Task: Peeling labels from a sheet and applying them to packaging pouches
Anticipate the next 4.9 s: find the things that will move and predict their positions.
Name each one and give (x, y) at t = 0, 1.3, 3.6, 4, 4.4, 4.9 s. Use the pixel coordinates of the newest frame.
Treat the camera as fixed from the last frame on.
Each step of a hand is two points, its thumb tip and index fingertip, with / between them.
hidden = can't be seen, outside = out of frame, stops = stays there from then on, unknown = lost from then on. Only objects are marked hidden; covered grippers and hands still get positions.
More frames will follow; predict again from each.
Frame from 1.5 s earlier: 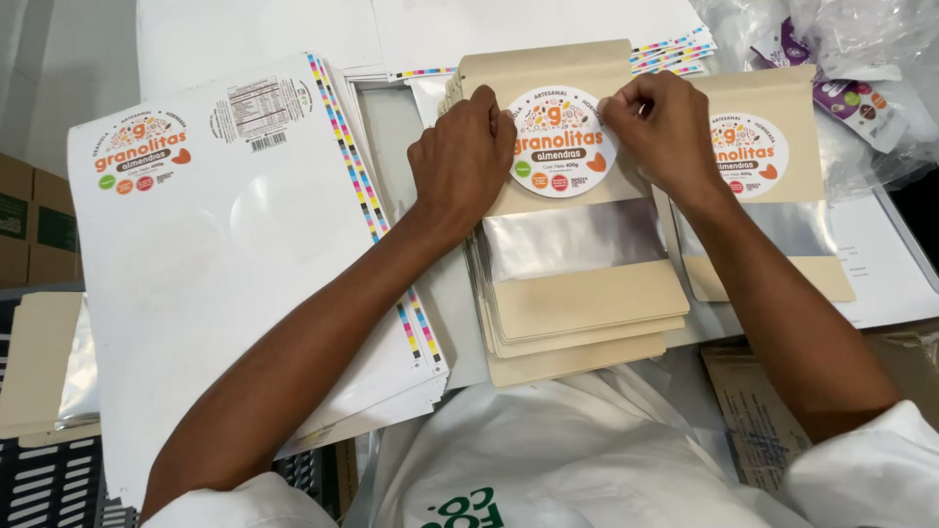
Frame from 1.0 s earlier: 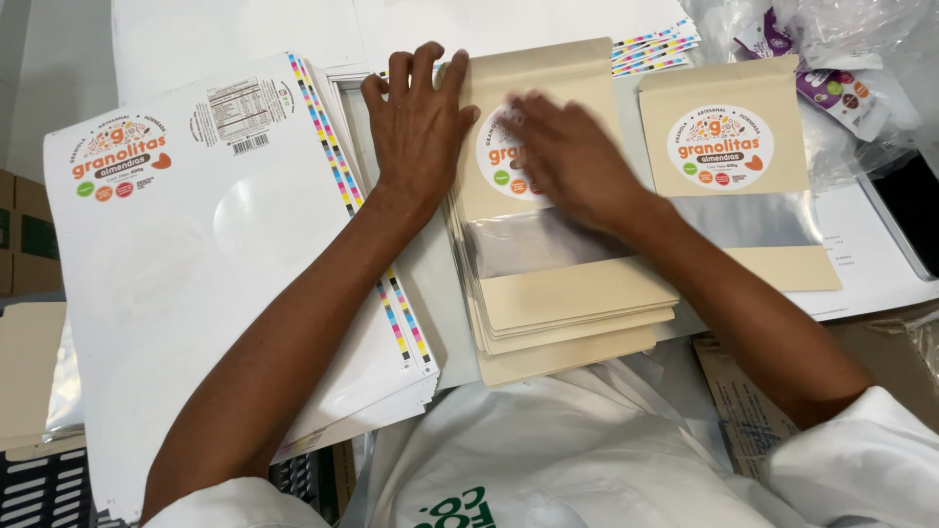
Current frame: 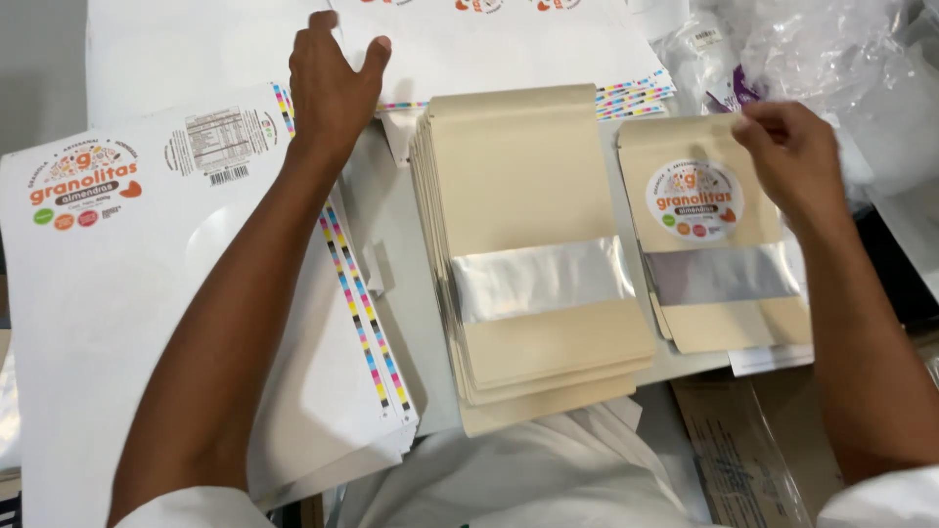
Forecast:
round granolitas label: hidden hidden hidden (334, 294) (317, 293) (327, 257)
round granolitas label: hidden hidden hidden (189, 347) (176, 350) (199, 315)
round granolitas label: hidden hidden hidden outside (14, 404) (14, 404)
stack of white label sheets: (499, 51) outside hidden (145, 316) (187, 316) (187, 316)
white label backing sheet: hidden hidden hidden (144, 304) (166, 302) (189, 285)
left hand: (381, 40)/(336, 19) outside unknown
right hand: (739, 122)/(742, 113) outside unknown

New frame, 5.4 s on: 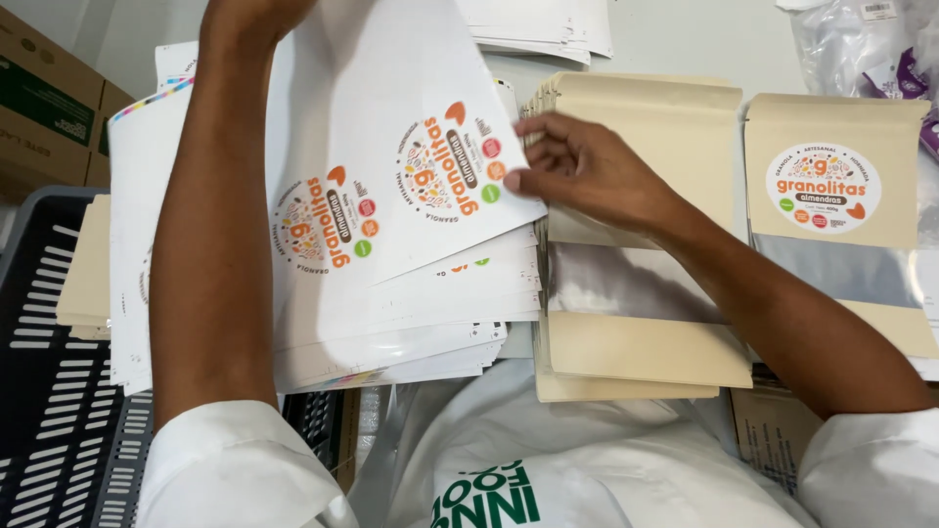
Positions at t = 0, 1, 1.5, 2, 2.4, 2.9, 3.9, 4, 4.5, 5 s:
kraft pouch with silver window: (643, 235) (643, 235) (643, 235) (643, 235) (643, 235) (708, 221) (851, 230) stops
round granolitas label: (450, 161) (285, 64) (657, 191) (640, 182) (635, 186) (699, 177) (846, 190) stops
round granolitas label: (326, 220) (328, 218) (341, 227) (341, 227) (341, 227) (341, 227) (447, 145) (434, 151) (383, 145) (209, 13)
round granolitas label: (187, 278) (227, 258) (220, 269) (220, 269) (220, 269) (220, 269) (324, 208) (314, 213) (270, 225) (287, 247)
white label backing sheet: (330, 169) (335, 155) (329, 192) (329, 192) (329, 192) (329, 192) (434, 115) (406, 120) (364, 122) (363, 141)
right hand: (513, 177)/(509, 143) (525, 197)/(539, 211) (711, 159)/(704, 206) (689, 150)/(699, 181) (604, 226)/(590, 174) (783, 204)/(793, 185) (517, 160)/(503, 189) (500, 154)/(493, 169) (450, 146)/(442, 146) (494, 95)/(483, 165)

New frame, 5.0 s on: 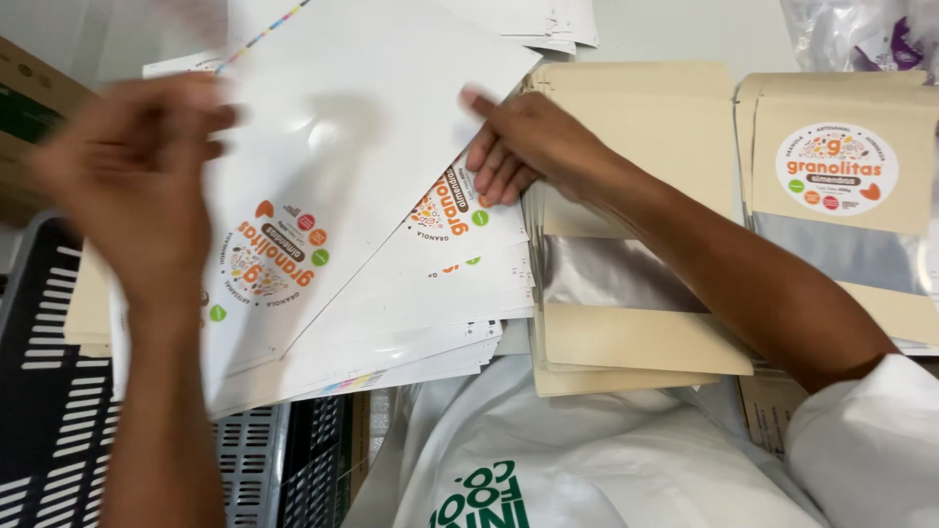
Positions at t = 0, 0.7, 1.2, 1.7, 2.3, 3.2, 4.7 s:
kraft pouch with silver window: (638, 220) (638, 220) (638, 220) (663, 204) (854, 205) stops
round granolitas label: (176, 29) (649, 160) (634, 169) (666, 152) (849, 156) stops
round granolitas label: (274, 257) (285, 255) (285, 255) (285, 255) (294, 240) (438, 111) (630, 149)
white label backing sheet: (345, 147) (329, 145) (329, 145) (329, 145) (320, 125) (530, 46) (535, 8)
left hand: (205, 92)/(206, 95) (601, 195)/(612, 171) (564, 122)/(575, 75) (595, 61)/(596, 45) (476, 70)/(457, 76) (467, 119)/(470, 105) (575, 121)/(557, 132)
right hand: (473, 92)/(468, 163) (708, 138)/(719, 164) (622, 181)/(618, 137) (741, 204)/(764, 189) (699, 141)/(692, 133) (508, 130)/(495, 116) (679, 120)/(687, 159)

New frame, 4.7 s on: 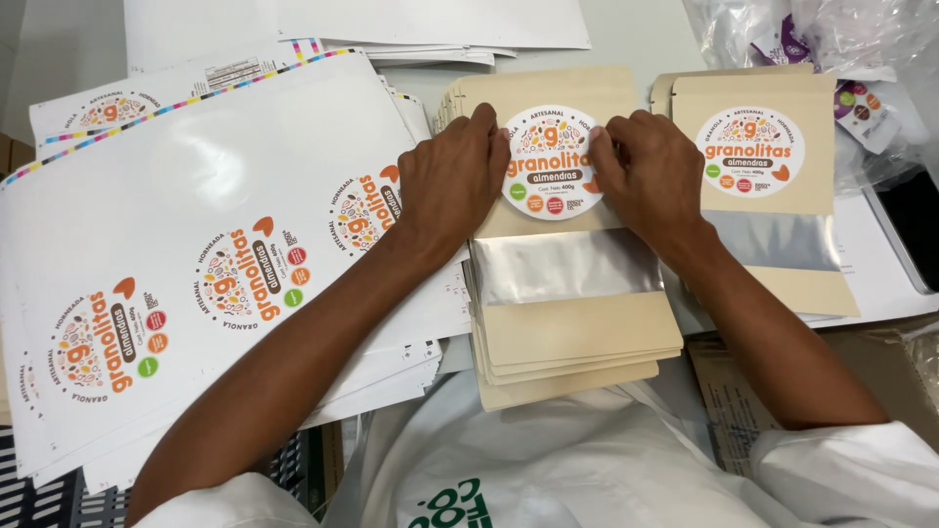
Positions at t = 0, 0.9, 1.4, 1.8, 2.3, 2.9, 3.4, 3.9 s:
kraft pouch with silver window: (565, 220) (575, 206) (751, 207) stops
round granolitas label: (552, 163) (566, 162) (736, 167) stops
round granolitas label: (374, 210) (374, 210) (374, 210) (396, 191) (368, 197) (499, 168) (550, 159) (547, 167)
round granolitas label: (110, 340) (110, 340) (110, 340) (123, 343) (111, 344) (130, 363) stops
white label backing sheet: (227, 242) (227, 242) (230, 241) (245, 234) (240, 235) (245, 247) stops
left hand: (502, 137)/(486, 148) (492, 77)/(492, 73) (467, 182)/(446, 198) (472, 163)/(450, 155) (394, 206)/(391, 208) (441, 200)/(438, 162) (503, 189)/(510, 170) (490, 127)/(475, 88)
right hand: (600, 129)/(612, 164) (633, 206)/(658, 161) (803, 150)/(824, 124) (446, 223)/(434, 224) (439, 221)/(436, 223) (584, 126)/(551, 190) (596, 134)/(611, 164) (513, 219)/(495, 164)

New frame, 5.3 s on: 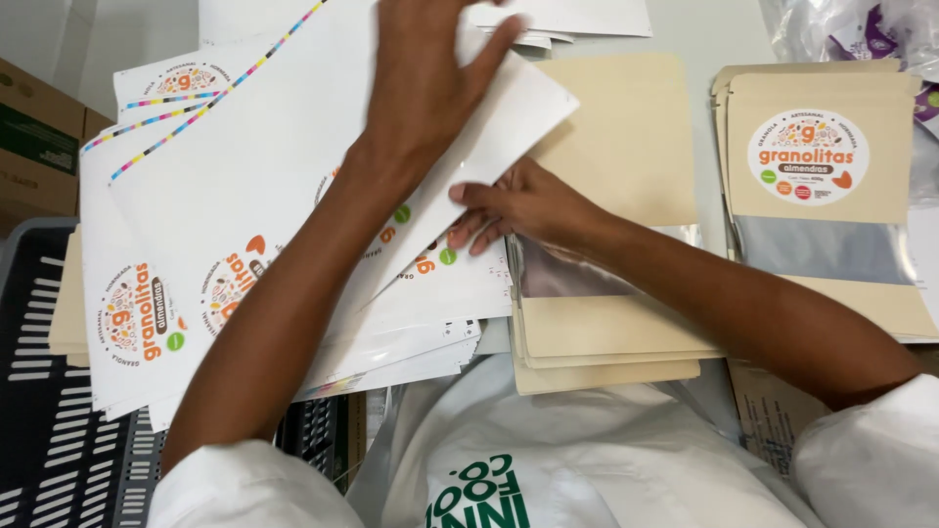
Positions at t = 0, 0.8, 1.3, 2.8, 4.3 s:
kraft pouch with silver window: (616, 205) (616, 205) (616, 205) (631, 198) (825, 187)
round granolitas label: (367, 205) (294, 158) (469, 91) (628, 142) (818, 130)
round granolitas label: (242, 286) (255, 278) (237, 271) (237, 271) (430, 109)
white label backing sheet: (330, 169) (308, 143) (286, 150) (286, 150) (490, 47)
left hand: (515, 29)/(489, 21) (263, 153)/(274, 149) (404, 162)/(386, 116) (581, 55)/(574, 40) (458, 120)/(463, 104)
right hand: (448, 194)/(453, 226) (415, 152)/(421, 168) (575, 51)/(517, 142) (706, 192)/(739, 163) (510, 125)/(515, 152)

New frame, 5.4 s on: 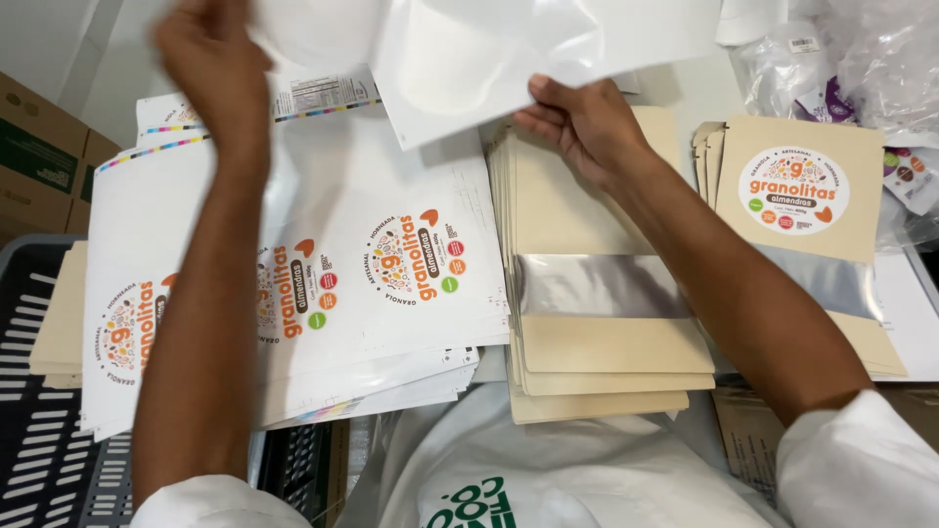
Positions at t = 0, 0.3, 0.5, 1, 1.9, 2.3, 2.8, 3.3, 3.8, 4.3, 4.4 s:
kraft pouch with silver window: (605, 242) (605, 242) (605, 242) (605, 242) (604, 232) (741, 212) (791, 238) stops
round granolitas label: (315, 26) (443, 31) (547, 157) (599, 188) (594, 190) (729, 156) (774, 201) stops
round granolitas label: (415, 258) (415, 258) (415, 258) (415, 258) (415, 258) (415, 258) (416, 242) (426, 210) (440, 208) (379, 90) (543, 185)
white label backing sheet: (536, 44) (535, 71) stops
white label backing sheet: (293, 257) (293, 257) (293, 257) (293, 257) (293, 257) (293, 257) (295, 241) (304, 226) (309, 229) (320, 229) (320, 229)
left hand: (243, 0)/(249, 29) (372, 72)/(372, 49) (489, 201)/(492, 132) (548, 159)/(529, 175) (533, 131)/(540, 108) (490, 104)/(469, 87) (420, 104)/(381, 77) unknown
right hand: (533, 80)/(527, 90) (527, 24)/(477, 107) (577, 130)/(568, 164) (642, 162)/(657, 210) (615, 280)/(607, 223) (805, 192)/(829, 186) (648, 175)/(652, 156) (478, 221)/(473, 232) (492, 218)/(487, 221) (563, 198)/(537, 223) (624, 163)/(597, 203)

